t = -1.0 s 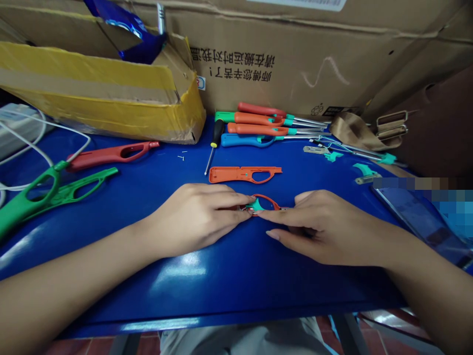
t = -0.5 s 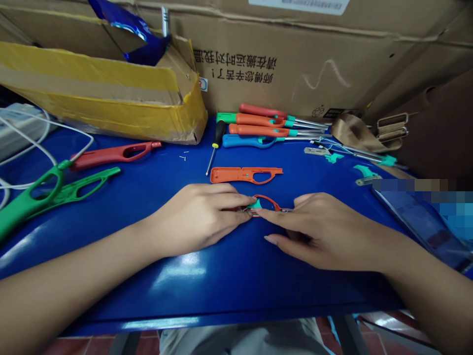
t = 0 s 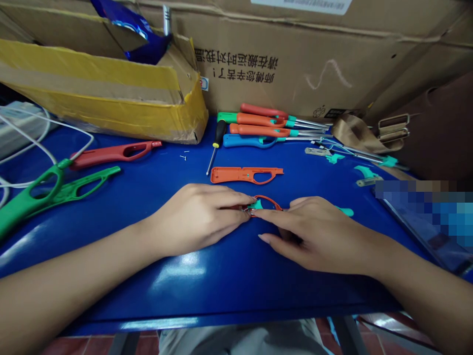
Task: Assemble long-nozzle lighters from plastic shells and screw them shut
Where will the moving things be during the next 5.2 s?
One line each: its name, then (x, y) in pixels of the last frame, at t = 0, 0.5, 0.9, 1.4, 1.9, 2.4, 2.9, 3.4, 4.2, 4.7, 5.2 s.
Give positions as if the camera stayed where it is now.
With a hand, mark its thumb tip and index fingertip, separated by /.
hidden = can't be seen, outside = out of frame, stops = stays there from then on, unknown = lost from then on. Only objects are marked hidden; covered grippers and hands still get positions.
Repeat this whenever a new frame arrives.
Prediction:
left hand: (245, 220)/(249, 218) (246, 220)/(255, 213) (247, 219)/(255, 214) (247, 220)/(255, 217) (249, 222)/(256, 217) stops
right hand: (265, 236)/(256, 221) (264, 219)/(255, 215) (265, 218)/(256, 214) (281, 212)/(277, 217) (279, 210)/(276, 214) (274, 211)/(270, 215) (276, 212)/(268, 215) (275, 213)/(269, 217) (285, 215)/(275, 220) (279, 214)/(272, 219) (271, 212)/(272, 218)

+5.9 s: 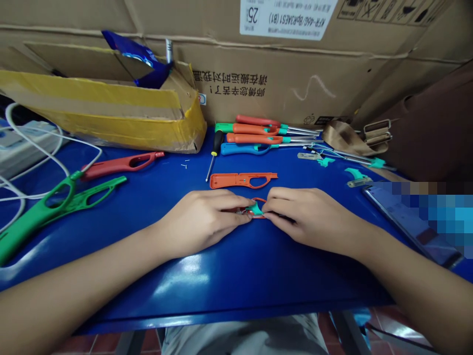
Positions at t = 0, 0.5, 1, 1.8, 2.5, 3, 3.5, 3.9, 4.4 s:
orange plastic half shell: (242, 180) (242, 180) (242, 180) (248, 183) (257, 185) (252, 199) (251, 202) stops
left hand: (244, 223)/(255, 221) (246, 219)/(254, 219) (244, 218)/(253, 219) (227, 216)/(234, 214) (239, 206)/(244, 181) (234, 213)/(239, 198) (237, 215)/(240, 201) stops
right hand: (269, 214)/(266, 218) (268, 214)/(265, 218) (268, 215)/(264, 219) (272, 191)/(273, 193) (279, 173)/(278, 173) (268, 207)/(261, 190) (268, 211)/(261, 196) stops

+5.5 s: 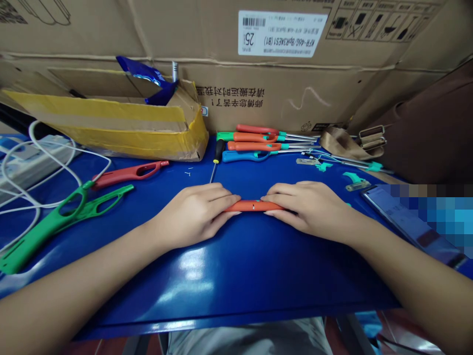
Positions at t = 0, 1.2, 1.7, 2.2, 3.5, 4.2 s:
orange long-nozzle lighter body with teal trigger: (253, 207) (255, 211) (256, 209) (255, 205) (248, 209) (244, 205)
orange plastic half shell: (253, 204) (254, 209) (255, 207) (254, 203) (247, 207) (243, 203)
left hand: (237, 213)/(242, 202) (246, 224)/(255, 207) (241, 219)/(252, 206) (232, 211)/(244, 201) (232, 217)/(238, 213) (239, 215)/(229, 224)
right hand: (268, 212)/(262, 203) (267, 217)/(258, 203) (272, 217)/(260, 196) (273, 213)/(281, 211) (279, 215)/(277, 208) (283, 205)/(277, 199)

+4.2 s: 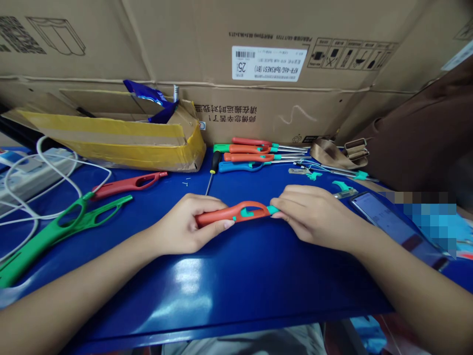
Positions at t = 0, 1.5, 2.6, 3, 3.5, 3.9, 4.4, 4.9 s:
orange long-nozzle lighter body with teal trigger: (238, 214) (249, 206) (249, 209) (252, 210) stops
orange plastic half shell: (237, 212) (249, 204) (248, 207) (251, 209) stops
black and yellow screwdriver: (213, 170) (213, 170) (213, 170) (213, 170) (207, 169) (221, 167) (267, 188) (287, 175)
left hand: (233, 224)/(224, 232) (229, 212)/(232, 201) (228, 215)/(232, 203) (227, 208)/(225, 196) (206, 189)/(197, 196) (219, 186)/(209, 203) (232, 202)/(232, 214) (240, 174)/(242, 173)
right hand: (274, 214)/(270, 207) (282, 204)/(282, 203) (337, 180)/(335, 175) (320, 170)/(313, 166) (276, 188)/(271, 189) (277, 176)/(267, 174) (283, 166)/(283, 183) (300, 153)/(305, 172)

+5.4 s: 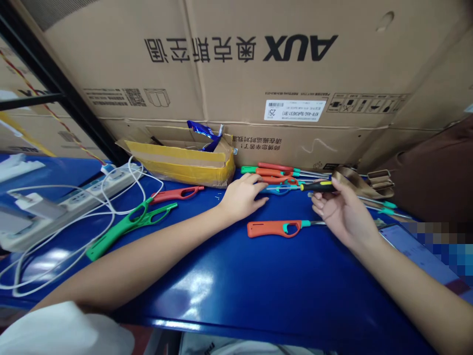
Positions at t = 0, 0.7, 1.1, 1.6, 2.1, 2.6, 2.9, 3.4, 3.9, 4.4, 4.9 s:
orange long-nozzle lighter body with teal trigger: (274, 229) (269, 231) (276, 231) (282, 231) (284, 230) (284, 230) (284, 230) (284, 230) (282, 230) (282, 230) (285, 237)
orange plastic half shell: (273, 228) (269, 230) (275, 230) (281, 230) (284, 229) (283, 229) (283, 229) (283, 229) (281, 229) (282, 229) (285, 236)
black and yellow screwdriver: (305, 187) (241, 198) (276, 196) (304, 203) (300, 204) (305, 209) (304, 211) (306, 214) (305, 223) (306, 220) (307, 226)
tiny silver screw: hidden (216, 199) (240, 199) (265, 216) (263, 219) (267, 228) (266, 231) (267, 233) (270, 239) (273, 237) (275, 244)
left hand: (268, 200)/(268, 191) (264, 242)/(270, 226) (265, 243)/(274, 226) (271, 234)/(270, 216) (266, 225)/(267, 227) (269, 231)/(269, 230) (269, 236)/(270, 234) (270, 238)/(271, 236) (273, 245)/(275, 246) (277, 255)/(278, 231) (277, 260)/(279, 236)
right hand: (326, 178)/(323, 188) (250, 200)/(245, 194) (293, 187)/(290, 196) (319, 183)/(320, 199) (317, 183)/(314, 200) (322, 186)/(317, 197) (321, 189)/(316, 199) (322, 192)/(316, 201) (320, 207)/(313, 204) (315, 208)/(313, 209) (315, 212)/(311, 210)

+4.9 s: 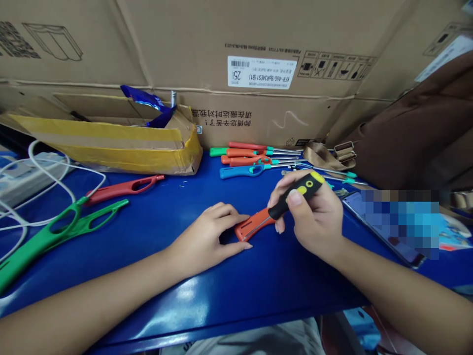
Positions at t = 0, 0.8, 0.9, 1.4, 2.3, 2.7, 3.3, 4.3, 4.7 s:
orange long-nozzle lighter body with teal trigger: (259, 221) (261, 222) (262, 222) (261, 224) (255, 229) (256, 228) (259, 226) (254, 232) (254, 232)
orange plastic half shell: (259, 220) (261, 221) (261, 221) (260, 223) (254, 228) (256, 227) (258, 225) (254, 231) (253, 231)
black and yellow screwdriver: (279, 208) (277, 208) (275, 209) (272, 212) (258, 206) (265, 205) (255, 208) (266, 212) (272, 212)
left hand: (252, 246)/(253, 220) (256, 249)/(257, 221) (256, 248)/(256, 221) (255, 247)/(255, 221) (248, 242)/(251, 233) (249, 243)/(253, 232) (249, 243)/(252, 231) (250, 249)/(256, 235) (248, 244)/(258, 234)
right hand: (287, 191)/(283, 189) (283, 192)/(280, 188) (281, 193)/(277, 190) (273, 204)/(274, 192) (243, 213)/(231, 184) (248, 215)/(240, 179) (262, 210)/(242, 177) (251, 217)/(238, 191) (252, 216)/(246, 194)

